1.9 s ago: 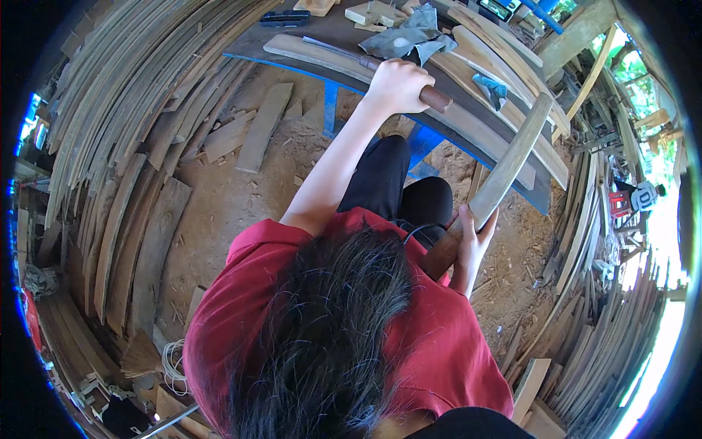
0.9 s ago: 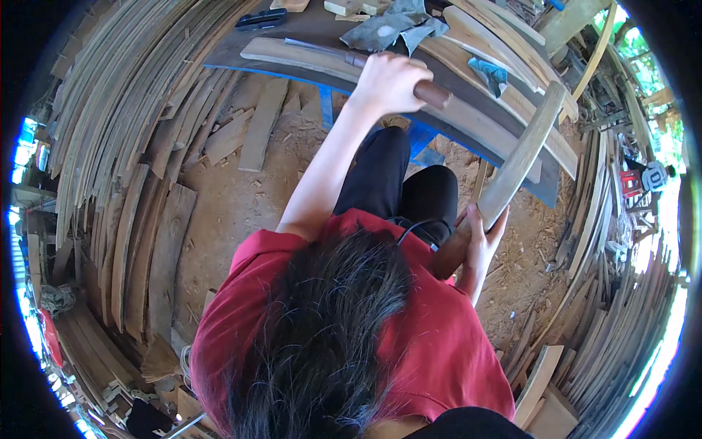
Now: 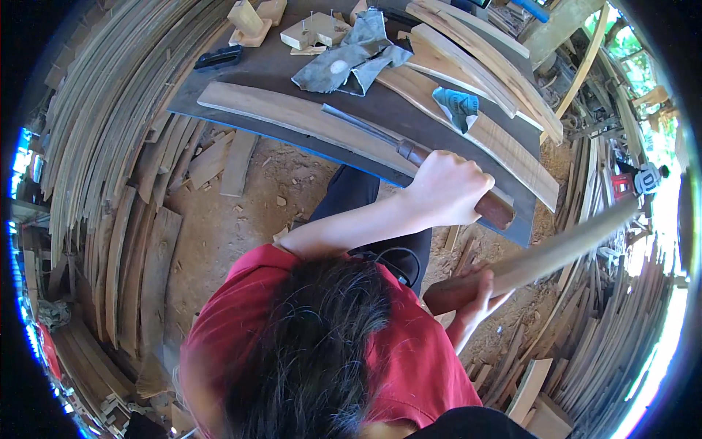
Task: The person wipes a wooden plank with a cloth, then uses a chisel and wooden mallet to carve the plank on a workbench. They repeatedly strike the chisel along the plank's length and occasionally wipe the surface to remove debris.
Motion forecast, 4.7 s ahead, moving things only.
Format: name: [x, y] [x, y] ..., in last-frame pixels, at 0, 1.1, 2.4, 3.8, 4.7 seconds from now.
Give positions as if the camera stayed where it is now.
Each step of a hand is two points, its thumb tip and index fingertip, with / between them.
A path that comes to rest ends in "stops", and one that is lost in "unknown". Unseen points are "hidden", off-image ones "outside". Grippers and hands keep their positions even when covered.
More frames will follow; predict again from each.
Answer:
chisel with brown wooden handle: [422, 158] [374, 128] [298, 95] [446, 197] [454, 197]
long wooden bar mallet: [535, 262] [478, 211] [401, 161] [576, 311] [573, 350]
left hand: [466, 204]/[469, 191] [437, 160]/[431, 151] [352, 111]/[350, 102] [493, 259]/[489, 243] [490, 255]/[498, 242]
right hand: [480, 273]/[509, 261] [430, 260]/[455, 243] [371, 217]/[399, 191] [528, 303]/[552, 292] [542, 340]/[563, 326]

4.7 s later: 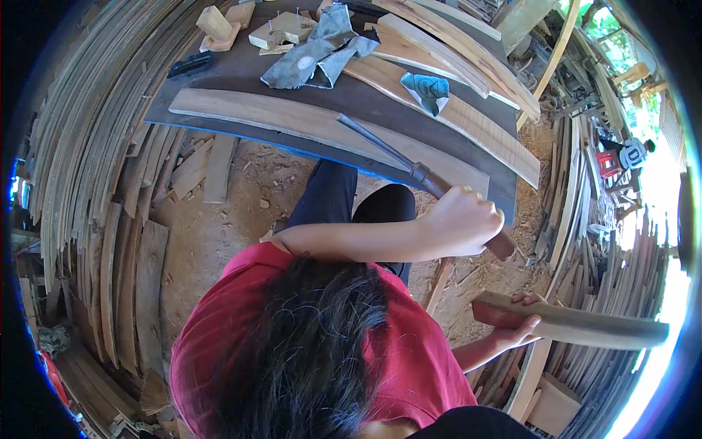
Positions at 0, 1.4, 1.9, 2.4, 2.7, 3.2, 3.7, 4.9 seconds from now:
chisel with brown wooden handle: [431, 181] [326, 116] [285, 105] [251, 95] [235, 90] [279, 129] [424, 202] [342, 131]
long wooden bar mallet: [570, 326] [446, 181] [394, 161] [356, 139] [396, 118] [444, 145] [562, 269] [505, 237]
left hand: [474, 236]/[480, 222] [390, 139]/[388, 131] [353, 119]/[348, 113] [313, 102]/[304, 95] [290, 93]/[281, 87] [341, 147]/[332, 143] [464, 274]/[474, 260] [419, 167]/[411, 156]
right hand: [537, 319]/[557, 303] [415, 221]/[438, 205] [367, 212]/[392, 188] [337, 197]/[364, 175] [343, 174]/[371, 155] [405, 192]/[426, 180] [524, 270]/[543, 268] [450, 257]/[472, 232]

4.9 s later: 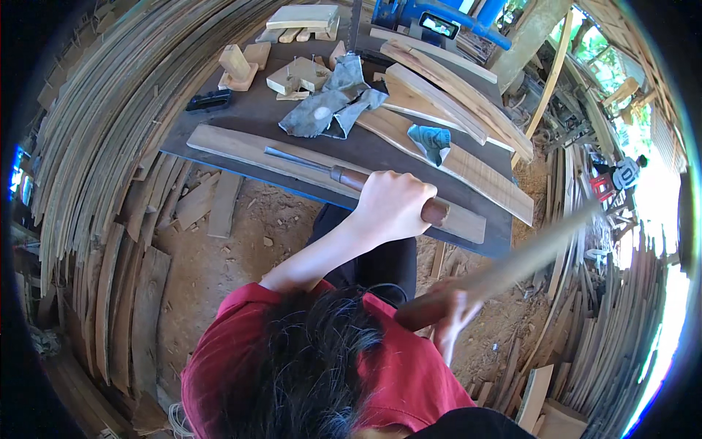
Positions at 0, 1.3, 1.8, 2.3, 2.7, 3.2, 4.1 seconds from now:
chisel with brown wooden handle: [355, 180] [281, 149] [258, 142] [217, 128] [247, 171] [298, 187] [413, 224]
long wooden bar mallet: [502, 272] [456, 196] [379, 174] [326, 176] [431, 191] [473, 223] [496, 258]
long narrow wooden plank: [335, 175] [335, 175] [335, 175] [335, 175] [320, 172] [354, 182] [368, 188]
left hand: [424, 213]/[418, 204] [348, 162]/[341, 159] [328, 150]/[313, 149] [274, 117]/[259, 124] [321, 179]/[316, 155] [378, 205]/[378, 175] [472, 285]/[482, 268]
right hand: [452, 293]/[472, 269] [391, 241]/[415, 214] [347, 229]/[371, 206] [323, 223]/[344, 202] [407, 226]/[420, 216] [446, 250]/[460, 238] [471, 275]/[489, 268]

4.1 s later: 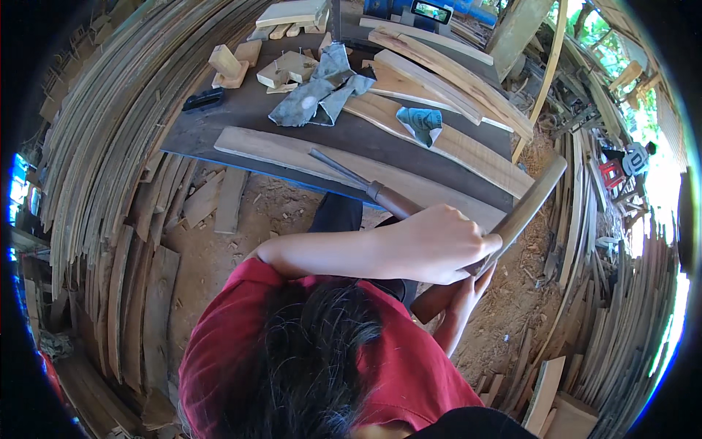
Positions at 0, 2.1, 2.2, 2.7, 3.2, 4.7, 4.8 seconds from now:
chisel with brown wooden handle: [400, 206] [369, 182] [367, 181] [322, 159] [290, 146] [404, 199] [402, 199]
long wooden bar mallet: [497, 244] [510, 271] [469, 240] [440, 222] [421, 201] [529, 281] [542, 287]
left hand: [465, 270]/[476, 251] [437, 230]/[428, 207] [433, 230]/[425, 207] [397, 190]/[383, 174] [356, 170]/[349, 157] [448, 249]/[458, 230] [447, 246]/[458, 229]
right hand: [471, 261]/[491, 254] [482, 288]/[483, 267] [446, 284]/[458, 261] [417, 267]/[432, 245] [396, 245]/[414, 227] [475, 311]/[502, 284] [482, 307]/[501, 282]

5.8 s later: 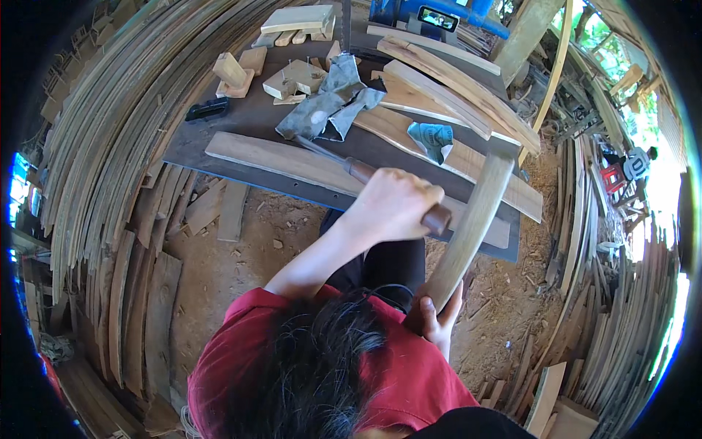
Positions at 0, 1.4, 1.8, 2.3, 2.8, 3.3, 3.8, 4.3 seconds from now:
chisel with brown wooden handle: [373, 178] [356, 182] [327, 170] [303, 161] [282, 155] [252, 152] [291, 150] [501, 255]
long wooden bar mallet: [466, 239] [519, 265] [481, 239] [488, 234] [455, 211] [377, 194] [458, 224] [564, 300]
left hand: [423, 215]/[422, 205] [419, 222]/[411, 207] [393, 201]/[387, 189] [367, 188]/[359, 178] [341, 178]/[336, 168] [306, 165]/[299, 155] [358, 151]/[352, 141] [544, 310]/[553, 289]
right hand: [421, 300]/[446, 274] [482, 293]/[491, 271] [444, 279]/[458, 257] [444, 271]/[458, 247] [402, 261]/[420, 235] [359, 247]/[374, 223] [435, 258]/[446, 240] [542, 316]/[551, 305]

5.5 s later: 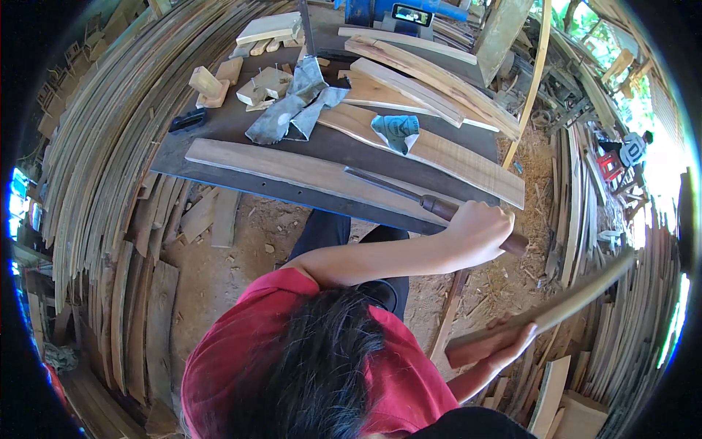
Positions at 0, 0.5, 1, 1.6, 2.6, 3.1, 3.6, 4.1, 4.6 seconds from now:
chisel with brown wooden handle: [439, 207] [417, 195] [399, 189] [345, 163] [293, 152] [268, 145] [236, 145] [240, 126] [286, 127]
long wooden bar mallet: [545, 315] [536, 308] [498, 277] [492, 260] [481, 239] [428, 205] [321, 180] [451, 200] [492, 200]
left hand: [495, 247]/[495, 227] [474, 232]/[470, 212] [458, 226]/[456, 207] [409, 183]/[404, 171] [353, 167]/[347, 158] [324, 156]/[321, 147] [284, 151]/[281, 142] [289, 130]/[294, 107] [344, 150]/[337, 126]
right hand: [533, 326]/[531, 309] [518, 316]/[510, 298] [473, 300]/[474, 281] [473, 281]/[481, 264] [439, 260]/[454, 244] [387, 246]/[407, 230] [313, 218]/[329, 203] [437, 235]/[458, 219] [479, 238]/[506, 222]

